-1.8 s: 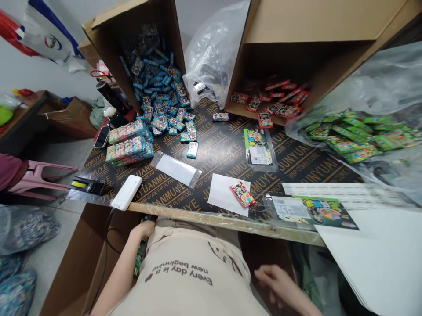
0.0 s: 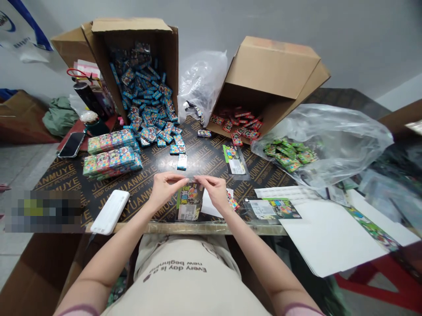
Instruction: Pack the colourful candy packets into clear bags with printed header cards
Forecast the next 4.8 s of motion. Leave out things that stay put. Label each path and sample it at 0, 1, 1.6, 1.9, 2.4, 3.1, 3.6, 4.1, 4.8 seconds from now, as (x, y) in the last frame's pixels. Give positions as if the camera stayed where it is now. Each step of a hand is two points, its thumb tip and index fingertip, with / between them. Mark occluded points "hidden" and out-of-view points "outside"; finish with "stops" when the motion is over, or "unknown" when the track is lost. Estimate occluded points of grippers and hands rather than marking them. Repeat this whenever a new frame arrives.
clear bag with printed header card: (190, 200) (193, 202) (195, 206) (197, 205) (174, 197) (164, 191) (160, 192) (167, 194) (173, 190)
blue candy packet: (182, 162) (182, 162) (182, 162) (182, 162) (182, 162) (183, 160) (190, 177) (204, 180) (200, 189)
left hand: (187, 179)/(186, 179) (188, 187)/(191, 190) (195, 191)/(195, 194) (194, 196)/(196, 196) (161, 181)/(161, 182) (181, 206)/(181, 182) (187, 172)/(191, 179) (186, 203)/(184, 177) (185, 203)/(185, 168)
right hand: (197, 179)/(194, 180) (202, 188)/(199, 188) (206, 190)/(203, 190) (208, 195)/(203, 193) (188, 202)/(186, 186) (180, 170)/(181, 152) (193, 191)/(190, 161) (202, 190)/(202, 170) (202, 200)/(196, 176)

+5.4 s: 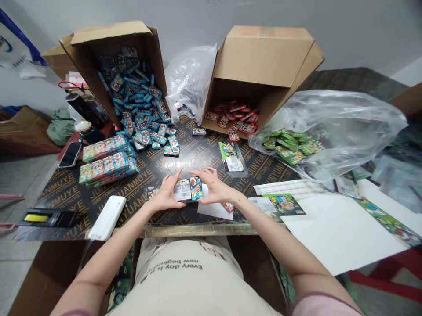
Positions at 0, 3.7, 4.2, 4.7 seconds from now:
plastic bag of purple candy: (189, 84) (191, 84) (187, 68) (188, 90)
left hand: (184, 204)/(181, 168) (167, 110)/(169, 109) (175, 99)/(170, 83) (182, 126)/(187, 117)

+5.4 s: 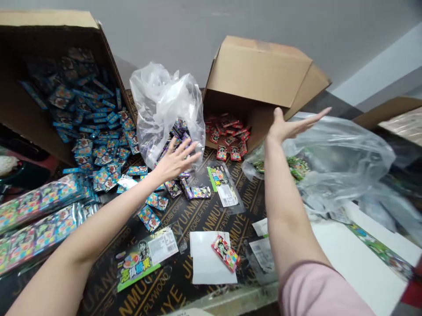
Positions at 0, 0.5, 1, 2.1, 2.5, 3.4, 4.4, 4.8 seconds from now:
clear bag with printed header card: (148, 258) (148, 258) (148, 258) (148, 258) (146, 268) (145, 278) (136, 308) (136, 308)
cardboard box of red candy: (256, 95) (281, 106) hidden (271, 116) stops
purple candy packet: hidden hidden hidden (177, 269) (188, 254) hidden hidden hidden
red candy packet: hidden hidden hidden hidden hidden (232, 170) (191, 261) (187, 296)
left hand: (190, 166)/(200, 154) (189, 163)/(192, 155) (187, 192)/(188, 185) (168, 272)/(173, 267) (164, 278)/(160, 237) (167, 289)/(175, 283) (186, 265)/(184, 262) (180, 291)/(179, 290)
right hand: (265, 116)/(272, 108) (307, 140)/(305, 139) unknown

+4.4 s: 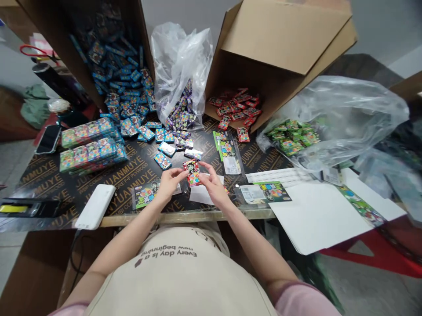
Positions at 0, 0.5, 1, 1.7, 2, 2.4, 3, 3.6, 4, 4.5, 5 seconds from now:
clear bag with printed header card: (156, 192) (156, 192) (159, 188) (165, 187) (161, 189) (163, 188) (162, 188) (161, 189) (161, 190) stops
red candy packet: (193, 173) (188, 186) (192, 180) hidden hidden hidden hidden hidden hidden hidden hidden
plastic bag of green candy: (331, 125) (331, 125) (331, 125) (331, 125) (331, 125) (331, 125) (324, 120) (337, 117) (340, 130) stops
handful of green candy packets: hidden hidden hidden hidden (291, 139) (272, 134) (243, 154) stops
green candy packet: hidden hidden hidden hidden hidden hidden hidden hidden (267, 154) (206, 174) (187, 176)
left hand: (189, 171)/(188, 175) (183, 180)/(183, 186) (173, 196)/(171, 166) (177, 191)/(174, 165) (177, 191)/(178, 174) (176, 191)/(179, 173) (177, 191)/(179, 174) (178, 191)/(178, 174) (178, 192)/(178, 174) (201, 179)/(199, 177) (185, 183)/(182, 176)
right hand: (199, 174)/(198, 162) (187, 200)/(189, 171) (190, 193)/(193, 168) (219, 163)/(222, 149) (286, 130)/(308, 123) (275, 127)/(282, 120) (371, 96)/(391, 91) outside (266, 155)/(267, 148) (209, 170)/(205, 162) (183, 189)/(193, 157)

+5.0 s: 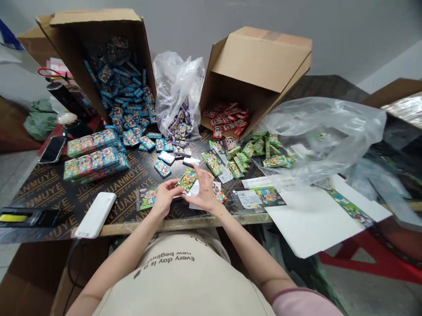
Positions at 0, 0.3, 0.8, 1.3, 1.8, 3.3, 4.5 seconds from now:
clear bag with printed header card: (158, 197) (158, 197) (161, 195) (165, 192) (168, 190) (181, 197) (180, 197)
green candy packet: (187, 181) (177, 190) (184, 192) (188, 189) (189, 187) hidden hidden
left hand: (186, 187)/(182, 181) (178, 182)/(169, 168) (176, 183)/(175, 175) (171, 203)/(170, 173) (173, 203)/(172, 169) (177, 177)/(173, 178) (178, 179)/(182, 180)
right hand: (184, 194)/(193, 163) (183, 200)/(185, 193) (185, 204)/(186, 179) (190, 199)/(188, 174) (190, 201)/(183, 169) (182, 174)/(183, 175) (216, 178)/(217, 181)

